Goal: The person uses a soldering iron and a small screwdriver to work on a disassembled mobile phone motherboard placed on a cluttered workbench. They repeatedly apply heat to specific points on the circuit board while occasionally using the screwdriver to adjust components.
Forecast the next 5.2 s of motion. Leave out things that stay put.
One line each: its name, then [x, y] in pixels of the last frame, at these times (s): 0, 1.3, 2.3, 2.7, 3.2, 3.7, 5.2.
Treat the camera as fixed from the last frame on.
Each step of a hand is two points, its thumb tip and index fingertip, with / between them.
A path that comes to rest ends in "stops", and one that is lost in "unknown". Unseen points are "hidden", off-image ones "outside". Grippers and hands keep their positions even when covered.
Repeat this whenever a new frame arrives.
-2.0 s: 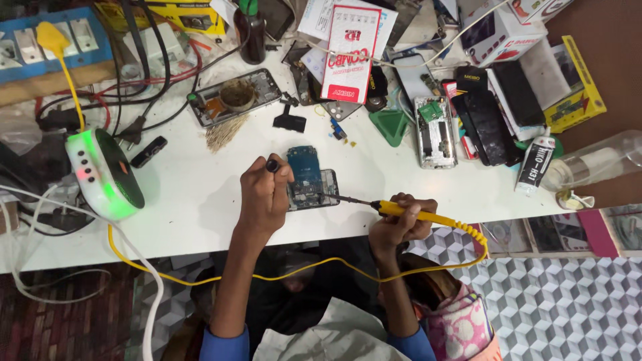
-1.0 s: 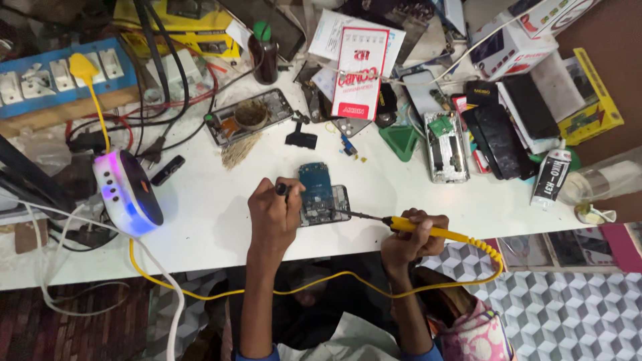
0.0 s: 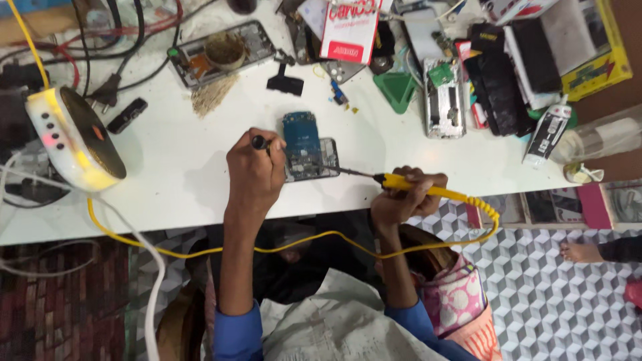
yellow soldering iron: [398, 182] [366, 165] [412, 185] [407, 183] [390, 196] [393, 193] [368, 183]
right hand: [429, 187]/[416, 186] [377, 149]/[375, 163] [446, 178]/[426, 184] [440, 178]/[418, 182] [408, 201]/[403, 193] [418, 197]/[410, 195] [380, 174]/[377, 176]

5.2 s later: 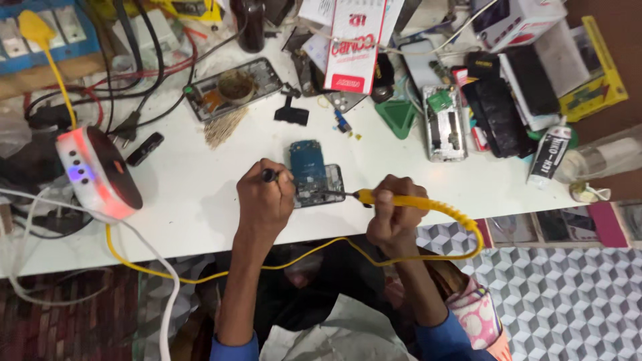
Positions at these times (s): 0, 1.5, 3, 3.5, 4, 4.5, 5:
yellow soldering iron: [376, 198] [412, 202] [400, 197] [401, 199] [402, 196] stops
small black and green screwdriver: [276, 179] [273, 159] [273, 174] [273, 157] [244, 151] [236, 157] [236, 157]
left hand: [287, 168]/[287, 176] [286, 162]/[283, 170] [286, 163]/[288, 171] [283, 158]/[284, 166] [235, 183]/[261, 155] [156, 163]/[93, 163] [132, 167]/[81, 162]
right hand: [387, 189]/[385, 191] [445, 202]/[435, 204] [431, 195]/[414, 193] [424, 199]/[416, 199] [430, 190]/[417, 193] stops

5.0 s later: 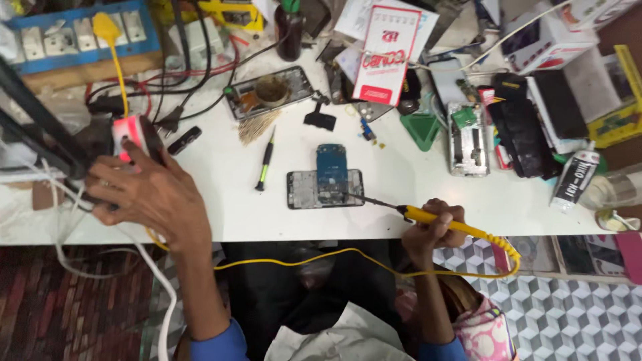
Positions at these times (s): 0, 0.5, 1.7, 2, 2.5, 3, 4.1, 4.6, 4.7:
yellow soldering iron: [420, 215] [417, 213] [416, 210] [413, 209] [410, 209] [406, 213] [404, 218] [399, 222] [402, 225]
small black and green screwdriver: [267, 158] [267, 158] [310, 150] [311, 166] [304, 162] [307, 156] [307, 156] [308, 157] [312, 159]
left hand: [169, 159]/[127, 150] [261, 162]/[244, 163] [318, 147]/[311, 144] [320, 165]/[314, 163] [284, 194]/[308, 177] [404, 300]/[411, 278] [314, 174]/[296, 164] [316, 175]/[304, 172] [319, 175]/[306, 173]
right hand: [448, 212]/[433, 214] [443, 214]/[431, 215] [442, 206]/[426, 208] [440, 202]/[419, 209] [434, 202]/[417, 211] [429, 205]/[416, 211] [417, 208]/[412, 216] [418, 217]/[413, 226] [420, 219]/[413, 225]

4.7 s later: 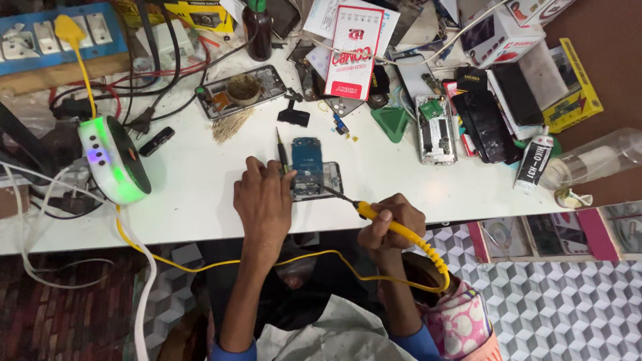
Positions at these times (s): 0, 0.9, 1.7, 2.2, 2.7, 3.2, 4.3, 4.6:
yellow soldering iron: [371, 213] [375, 208] [412, 196] [417, 195] [416, 196] [411, 198] [409, 200] [405, 204]
small black and green screwdriver: [283, 155] [292, 153] [301, 136] [306, 121] [275, 147] [285, 168] [286, 160] [286, 170]
left hand: [291, 170]/[278, 170] [288, 168]/[281, 159] [284, 150]/[286, 145] [286, 129]/[296, 113] [253, 163]/[266, 142] [254, 181]/[278, 167] [282, 154]/[279, 154] [283, 158]/[282, 161]
right hand: [387, 205]/[382, 212] [392, 200]/[385, 210] [443, 197]/[421, 198] [449, 196]/[426, 197] [450, 197]/[427, 197] [446, 198]/[423, 198] [443, 196]/[419, 202] [437, 197]/[417, 201]

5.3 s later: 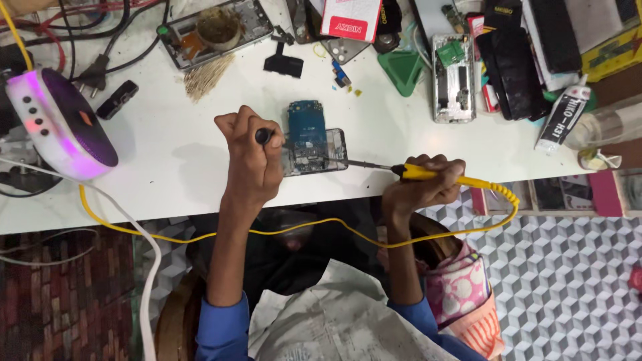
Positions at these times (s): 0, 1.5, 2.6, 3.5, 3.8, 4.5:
yellow soldering iron: [417, 172] [407, 178] stops
small black and green screwdriver: [274, 141] [273, 143] [271, 141] [271, 140] [272, 142] [252, 119]
left hand: [280, 130]/[276, 138] [269, 128]/[269, 136] [264, 129]/[266, 141] [265, 127]/[267, 136] [267, 128]/[267, 136] [258, 142]/[264, 123]
right hand: [460, 164]/[437, 169] [444, 174]/[426, 175] [432, 169]/[417, 172] [433, 170]/[421, 178] [431, 170]/[420, 176] [436, 168]/[419, 175]

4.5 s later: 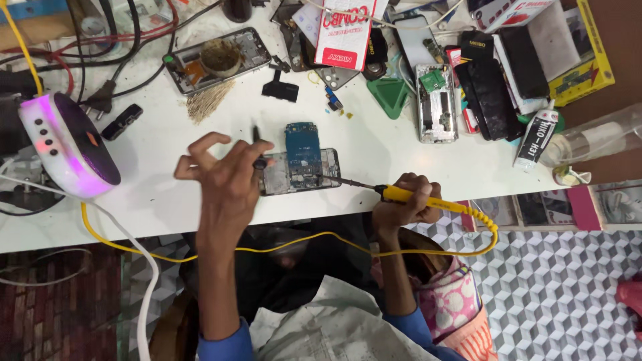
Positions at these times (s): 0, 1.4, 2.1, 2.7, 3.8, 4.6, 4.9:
small black and green screwdriver: [258, 143] [247, 141] [247, 141] [280, 143] [287, 147] stops
left hand: [262, 164]/[269, 147] [135, 137]/[72, 140] [242, 160]/[232, 159] [276, 129]/[275, 130] [283, 135]/[283, 144] stops
right hand: [427, 187]/[412, 194] [427, 188]/[411, 195] [428, 186]/[410, 192] [428, 185]/[409, 191] [413, 192]/[409, 191] [420, 197]/[412, 189] [418, 189]/[411, 189]

